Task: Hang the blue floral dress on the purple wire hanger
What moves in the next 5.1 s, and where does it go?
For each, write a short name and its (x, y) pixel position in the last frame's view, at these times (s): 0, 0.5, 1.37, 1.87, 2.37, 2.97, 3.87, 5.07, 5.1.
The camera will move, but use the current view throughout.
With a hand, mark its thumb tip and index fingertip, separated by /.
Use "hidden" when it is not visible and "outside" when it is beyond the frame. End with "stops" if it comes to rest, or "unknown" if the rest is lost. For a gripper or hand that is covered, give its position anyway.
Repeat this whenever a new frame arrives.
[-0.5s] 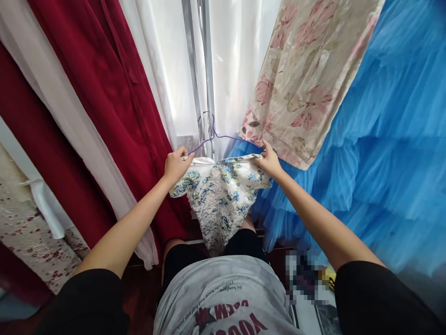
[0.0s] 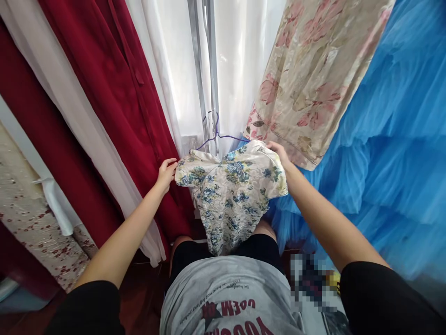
blue floral dress: (229, 195) (217, 194) hidden hidden (204, 199) (208, 200) (210, 191) (214, 192) (215, 196)
purple wire hanger: (219, 140) (216, 143) hidden hidden (198, 150) stops
left hand: (178, 163)/(177, 161) (167, 166)/(171, 167) unknown

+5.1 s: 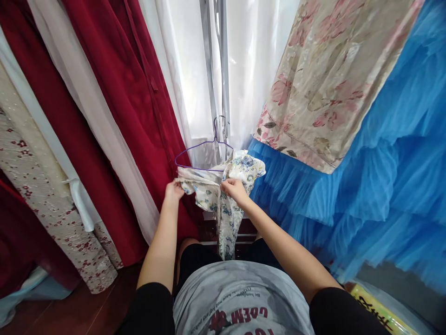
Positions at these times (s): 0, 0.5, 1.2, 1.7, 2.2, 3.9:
blue floral dress: (226, 197) (229, 229) (243, 198) (232, 199) (223, 195) (229, 195)
purple wire hanger: (213, 154) (213, 154) (213, 154) (213, 154) (214, 152) (237, 140)
left hand: (183, 175)/(180, 178) (235, 188)/(236, 191) (229, 202)/(222, 210) (195, 196)/(194, 198) (189, 156)/(190, 151) (191, 172)/(213, 173)
right hand: (223, 184)/(225, 190) (229, 216)/(227, 210) (257, 155)/(260, 157) (236, 156)/(234, 154) (238, 154)/(239, 155) (283, 146)/(281, 155)

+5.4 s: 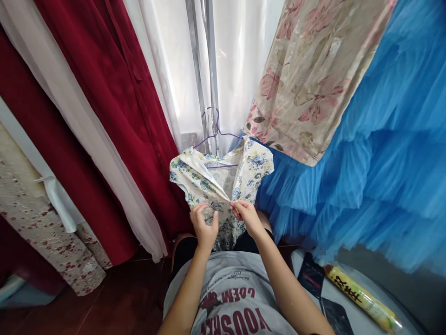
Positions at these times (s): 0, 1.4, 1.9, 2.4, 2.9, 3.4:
blue floral dress: (222, 188) (216, 189) (231, 195) (245, 195) (239, 226) (210, 201)
left hand: (216, 213)/(208, 206) (184, 132)/(187, 136) unknown
right hand: (231, 202)/(231, 211) (221, 165)/(223, 172) (240, 182)/(239, 189) (249, 184)/(237, 190) (241, 211)/(234, 216) (235, 169)/(229, 160)

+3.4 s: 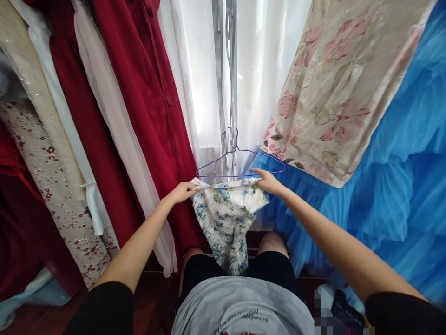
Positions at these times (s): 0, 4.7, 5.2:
blue floral dress: (227, 216) (225, 209) (228, 207)
right hand: (254, 184)/(247, 175) (236, 210)/(240, 210) (244, 211)/(246, 218)

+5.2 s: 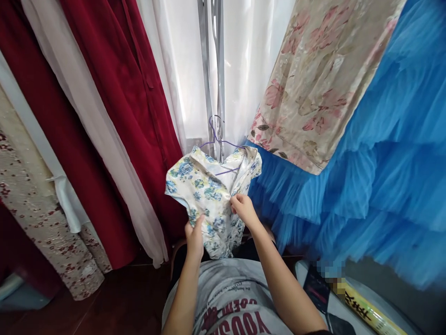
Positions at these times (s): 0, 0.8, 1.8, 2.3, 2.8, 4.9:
blue floral dress: (215, 197) (218, 191) (219, 199) (222, 203) (230, 227) (224, 198)
left hand: (201, 216)/(198, 211) (221, 214)/(223, 217) (211, 148)/(213, 154) (168, 194)/(167, 197) (229, 191)/(231, 193) (187, 197)/(180, 204)
right hand: (231, 201)/(232, 207) (223, 188)/(224, 195) (224, 169)/(227, 176) (221, 197)/(222, 202) (237, 190)/(225, 206) (233, 153)/(236, 152)

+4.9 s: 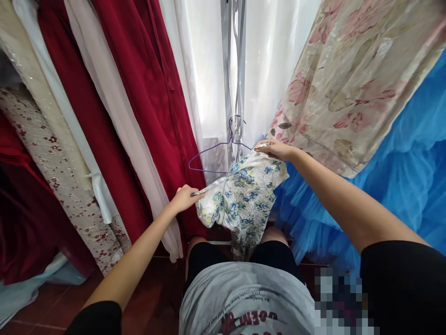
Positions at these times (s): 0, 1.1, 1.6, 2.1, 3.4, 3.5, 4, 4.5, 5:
blue floral dress: (242, 197) (242, 187) (182, 223) (246, 193) (245, 193) (247, 193) (242, 191) (244, 199) (244, 185)
purple wire hanger: (227, 156) (234, 133) (185, 172) (263, 142) (256, 151) stops
left hand: (205, 194)/(198, 201) (212, 143)/(204, 150) (204, 131)/(209, 151) unknown
right hand: (253, 151)/(256, 150) (279, 128)/(285, 137) (240, 173)/(237, 168) (301, 154)/(299, 160) (251, 211)/(255, 216) (254, 212)/(257, 216) (252, 154)/(253, 157) (255, 155)/(257, 160) (255, 187)/(258, 192)

